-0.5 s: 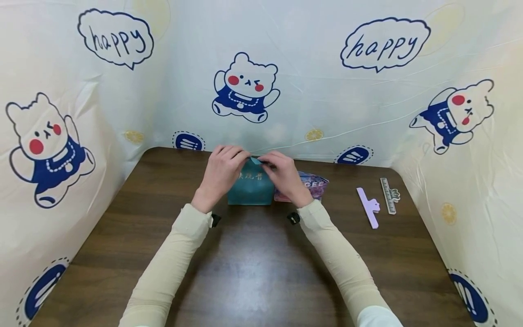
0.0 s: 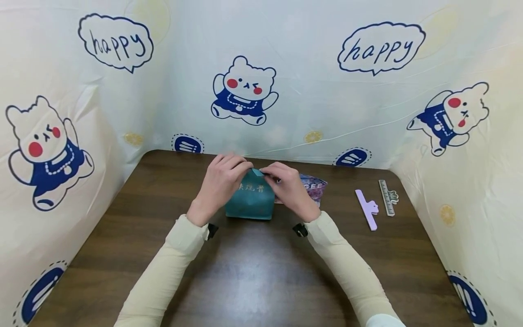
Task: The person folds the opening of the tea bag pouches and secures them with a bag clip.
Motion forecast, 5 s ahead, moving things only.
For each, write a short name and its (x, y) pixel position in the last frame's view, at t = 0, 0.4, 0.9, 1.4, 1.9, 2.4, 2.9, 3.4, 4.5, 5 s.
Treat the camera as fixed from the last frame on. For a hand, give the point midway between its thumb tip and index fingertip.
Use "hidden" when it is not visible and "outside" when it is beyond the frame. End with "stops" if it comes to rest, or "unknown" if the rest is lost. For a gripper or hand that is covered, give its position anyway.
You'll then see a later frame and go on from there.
teal tea pouch: (251, 195) (252, 200) (254, 202) stops
left hand: (243, 169) (245, 176) (256, 186) (259, 183) (258, 183) (258, 182) (258, 182) (257, 183) (246, 182) (252, 186)
right hand: (254, 175) (255, 184) (261, 188) (261, 188) (263, 188) (261, 185) (259, 185) (259, 185) (257, 186) (257, 189)

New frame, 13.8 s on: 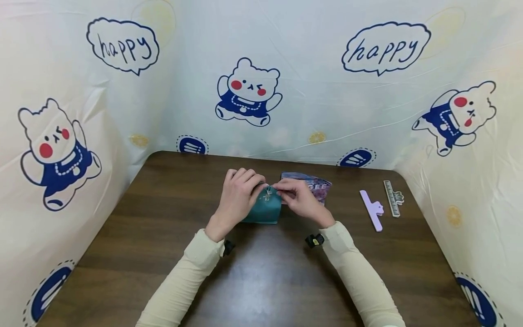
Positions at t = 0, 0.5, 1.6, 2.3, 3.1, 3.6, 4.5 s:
right hand: (266, 192) (267, 193) (257, 190) (256, 192) (256, 191) (257, 192) (260, 194)

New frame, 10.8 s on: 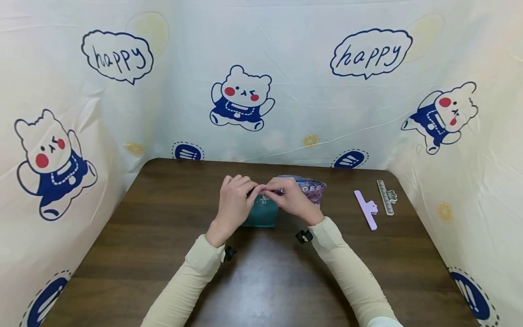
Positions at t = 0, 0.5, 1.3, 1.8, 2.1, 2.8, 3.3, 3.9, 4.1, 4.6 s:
right hand: (253, 192) (252, 193) (253, 193) (253, 193) (255, 194) (256, 194) (257, 193) (259, 195) stops

